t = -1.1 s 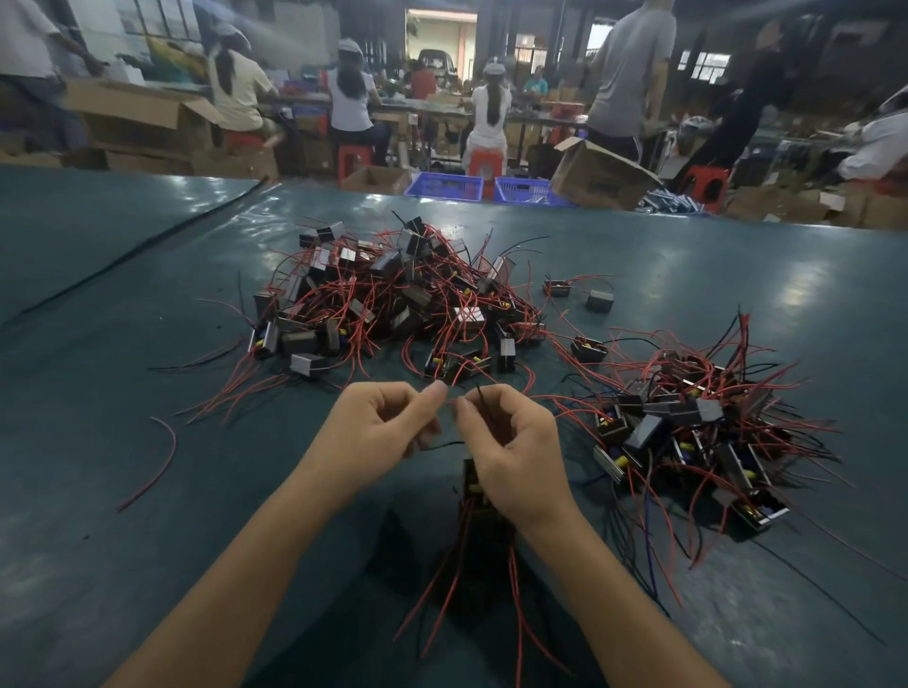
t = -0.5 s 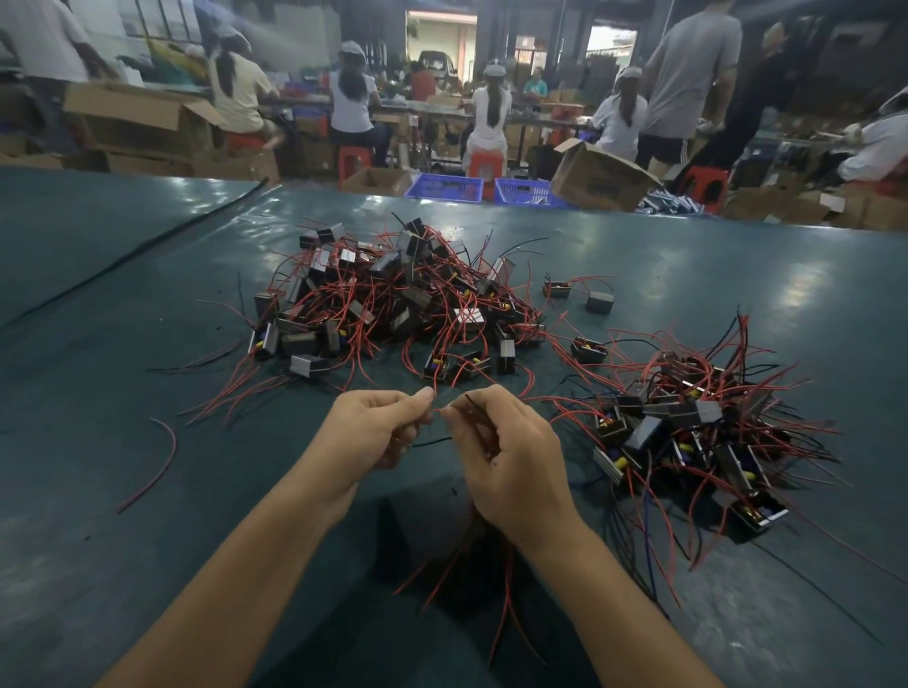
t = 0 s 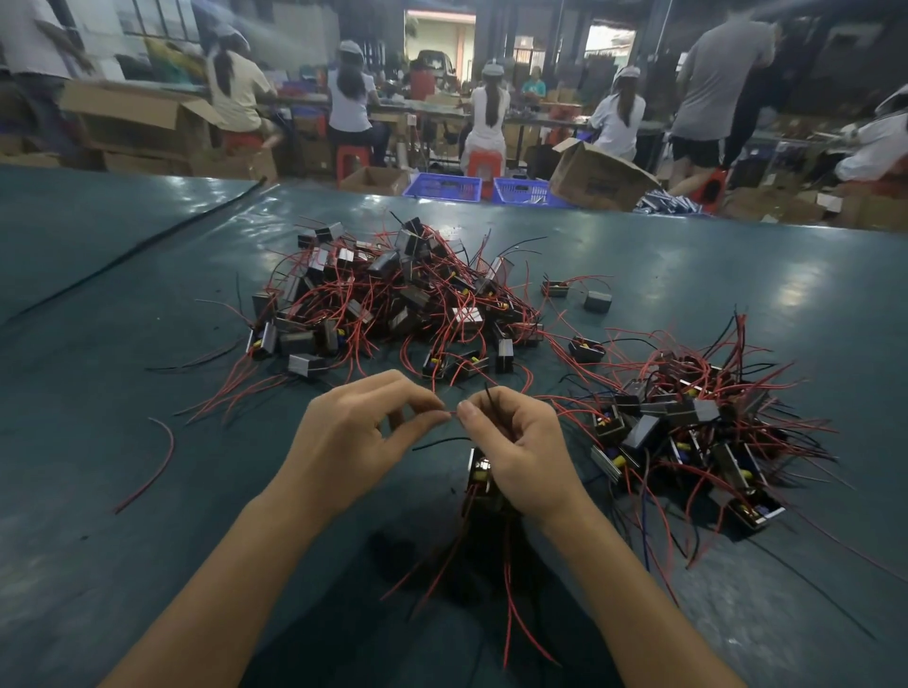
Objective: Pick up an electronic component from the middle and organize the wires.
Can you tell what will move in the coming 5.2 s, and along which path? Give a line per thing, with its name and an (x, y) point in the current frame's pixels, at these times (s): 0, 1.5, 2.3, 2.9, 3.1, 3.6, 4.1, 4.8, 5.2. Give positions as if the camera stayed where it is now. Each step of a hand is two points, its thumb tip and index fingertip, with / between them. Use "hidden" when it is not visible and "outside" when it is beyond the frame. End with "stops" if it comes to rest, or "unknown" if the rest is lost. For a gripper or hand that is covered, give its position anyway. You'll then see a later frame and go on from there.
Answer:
black components with red and black wires: (484, 482) (494, 479) (485, 497) (480, 503) (480, 503) (483, 509) (487, 512) (482, 518) (478, 503)
left hand: (451, 415)/(443, 411) (447, 402)/(449, 394) (445, 401)/(445, 386) (445, 393)/(439, 366) (442, 405)/(443, 394) (436, 384)/(444, 415) (442, 411)/(441, 385) (435, 385)/(409, 419) (446, 413)/(446, 400)
right hand: (459, 406)/(460, 427) (500, 384)/(489, 371) (467, 405)/(459, 383) (448, 415)/(441, 411) (455, 414)/(446, 416) (455, 412)/(454, 418) (448, 414)/(443, 427) (452, 412)/(449, 415) (458, 417)/(450, 436)

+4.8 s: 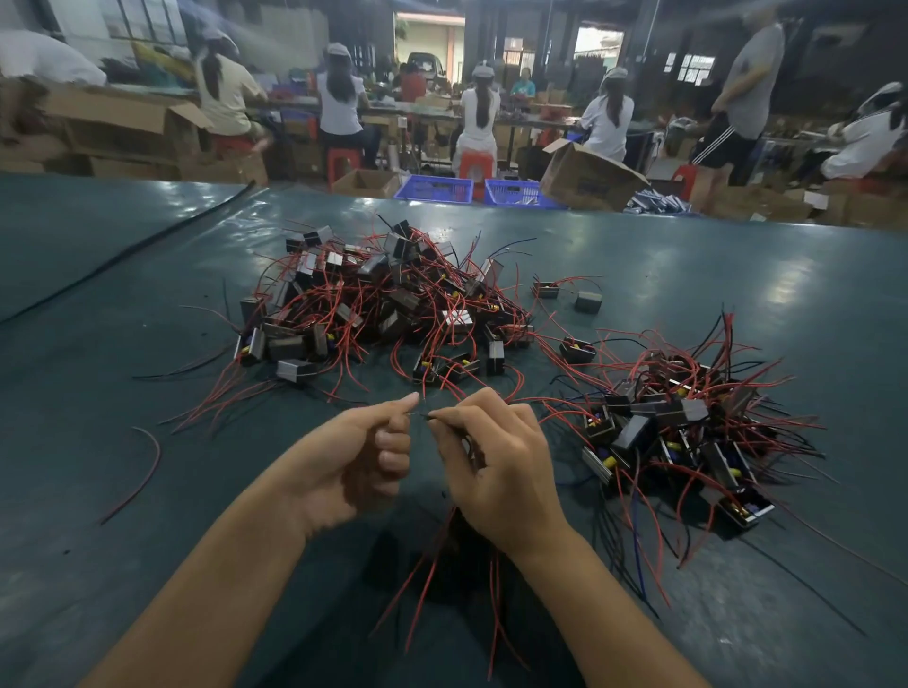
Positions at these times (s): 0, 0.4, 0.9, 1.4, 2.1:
black components with red and black wires: (471, 522) (466, 507) (469, 503) (468, 513) (562, 395)
left hand: (421, 389)/(395, 424) (433, 417)/(433, 404) (435, 393)/(436, 410) (422, 386)/(416, 428) (375, 367)/(409, 420)
right hand: (439, 416)/(437, 419) (445, 421)/(438, 440) (449, 413)/(445, 414) (440, 422)/(437, 441) (574, 283)/(563, 300)

